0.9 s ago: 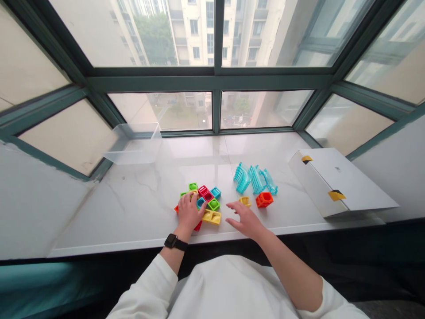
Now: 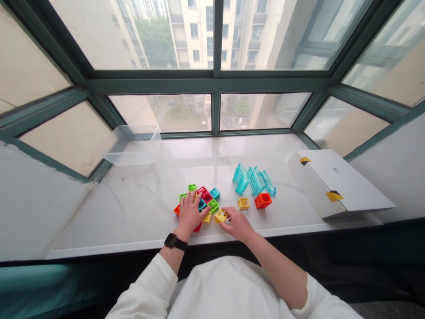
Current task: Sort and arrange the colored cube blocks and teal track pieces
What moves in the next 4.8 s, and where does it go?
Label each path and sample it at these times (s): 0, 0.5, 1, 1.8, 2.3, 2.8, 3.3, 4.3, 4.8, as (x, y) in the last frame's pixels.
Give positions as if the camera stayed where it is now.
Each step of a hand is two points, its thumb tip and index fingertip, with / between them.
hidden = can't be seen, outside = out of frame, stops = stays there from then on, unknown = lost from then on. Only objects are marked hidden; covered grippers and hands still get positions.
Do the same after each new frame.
yellow cube block: (221, 216) (235, 207) (229, 210) (225, 210) (231, 212) (235, 214) (237, 222) (260, 199) (249, 199)
left hand: (208, 206)/(202, 193) (208, 204)/(204, 193) (228, 218)/(229, 213) (216, 201)/(224, 204) (220, 202)/(226, 209) (231, 212)/(232, 214) (234, 213)/(233, 221) (246, 210)/(241, 192) (244, 208)/(240, 194)
right hand: (222, 223)/(220, 211) (239, 210)/(236, 201) (235, 212)/(230, 202) (237, 215)/(232, 207) (236, 214)/(237, 213) (238, 212)/(241, 213) (242, 228)/(237, 213) (263, 204)/(259, 194) (253, 202)/(248, 194)

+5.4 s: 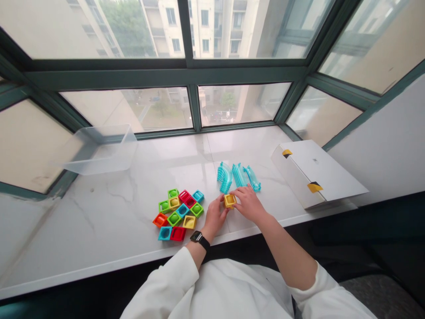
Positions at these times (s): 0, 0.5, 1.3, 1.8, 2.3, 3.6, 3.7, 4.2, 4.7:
left hand: (228, 209)/(225, 195) (229, 209)/(226, 198) (227, 209)/(226, 198) (227, 208)/(226, 197) (228, 208)/(226, 197) (197, 211)/(200, 201) (185, 207)/(188, 198) (188, 210)/(190, 204) (189, 210)/(191, 206)
right hand: (234, 203)/(229, 196) (235, 202)/(229, 196) (243, 201)/(236, 191) (247, 201)/(245, 193) (247, 199)/(248, 190) (249, 206)/(245, 197) (242, 210)/(237, 203) (205, 226)/(198, 211) (208, 221)/(203, 217)

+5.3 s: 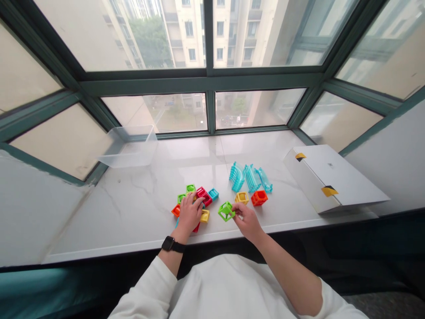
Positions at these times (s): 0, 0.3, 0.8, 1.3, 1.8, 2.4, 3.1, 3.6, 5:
green cube block: (226, 211) (235, 209) (235, 212) (233, 211) (236, 213) (251, 217) (245, 217) stops
left hand: (201, 204)/(204, 199) (209, 205)/(211, 197) (227, 220)/(231, 214) (228, 221)/(230, 217) (231, 223)/(225, 212) (238, 226)/(237, 213) (241, 225)/(240, 215) stops
right hand: (232, 213)/(232, 213) (239, 210)/(239, 209) (240, 214)/(240, 206) (238, 219)/(236, 205) (242, 218)/(238, 205) (255, 224)/(250, 209) (249, 223)/(245, 212) (252, 225)/(246, 210) (257, 224)/(246, 210)

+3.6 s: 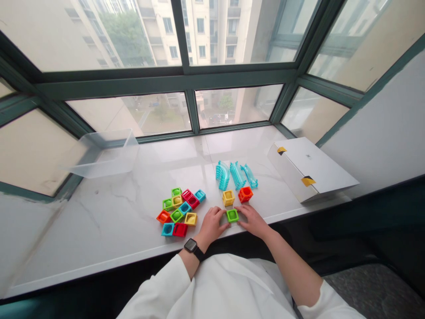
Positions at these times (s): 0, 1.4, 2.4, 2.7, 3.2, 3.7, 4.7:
blue cube block: (200, 196) (200, 196) (200, 196) (200, 196) (200, 196) (201, 196) (203, 206)
left hand: (229, 225)/(228, 213) (228, 224)/(228, 213) (227, 230)/(222, 210) (180, 210)/(185, 205) (180, 211)/(180, 205) (190, 215)/(185, 202) (193, 212)/(191, 202)
right hand: (240, 222)/(234, 208) (245, 220)/(234, 208) (250, 212)/(244, 205) (241, 207)/(236, 203) (202, 216)/(194, 209) (206, 209)/(199, 200) (203, 211)/(208, 203)

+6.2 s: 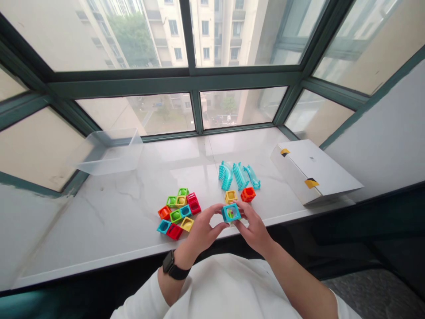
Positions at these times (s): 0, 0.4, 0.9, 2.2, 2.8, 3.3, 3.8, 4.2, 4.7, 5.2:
blue cube block: (231, 214) (257, 207) (255, 209) (252, 211) stops
red cube block: (195, 207) (195, 207) (195, 207) (195, 207) (195, 207) (195, 207) (195, 207) (197, 210) (202, 213) (212, 202)
left hand: (226, 223)/(224, 207) (218, 215)/(220, 205) (189, 206)/(190, 201) (190, 208)/(190, 201) (190, 208)/(190, 202) (191, 207)/(191, 201) (190, 208)/(193, 202) (189, 211)/(195, 201) (189, 211)/(196, 203) (194, 208)/(196, 198)
right hand: (234, 219)/(233, 203) (259, 211)/(257, 200) (259, 214)/(255, 204) (261, 203)/(259, 192) (253, 195)/(247, 189) (257, 190)/(252, 185) (206, 217)/(198, 209) (204, 219)/(198, 212) (209, 214)/(205, 214) (219, 205)/(218, 205)

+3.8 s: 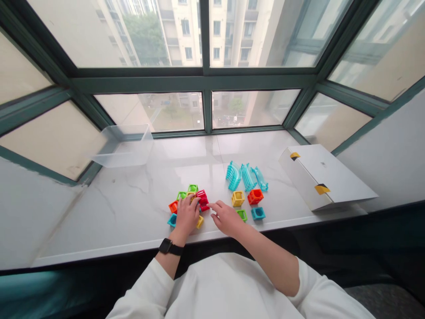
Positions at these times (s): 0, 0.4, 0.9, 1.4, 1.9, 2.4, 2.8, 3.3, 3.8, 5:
red cube block: (205, 205) (205, 207) (210, 211) (224, 200) (215, 210) (212, 213) (214, 211) (221, 209) (217, 210) (275, 202)
left hand: (197, 205)/(200, 199) (195, 208)/(202, 199) (196, 208)/(202, 201) (203, 205)/(205, 195) (210, 212)/(212, 216) (211, 214)/(211, 217) (213, 212)/(215, 212) (210, 206)/(214, 202) (210, 206)/(212, 204) (193, 203)/(192, 197)
right hand: (213, 215)/(205, 206) (210, 217)/(204, 210) (216, 213)/(212, 211) (229, 204)/(227, 203) (222, 216)/(219, 214) (219, 222)/(216, 218) (222, 218)/(222, 202) (223, 218)/(224, 203) (219, 219)/(219, 201) (270, 205)/(276, 196)

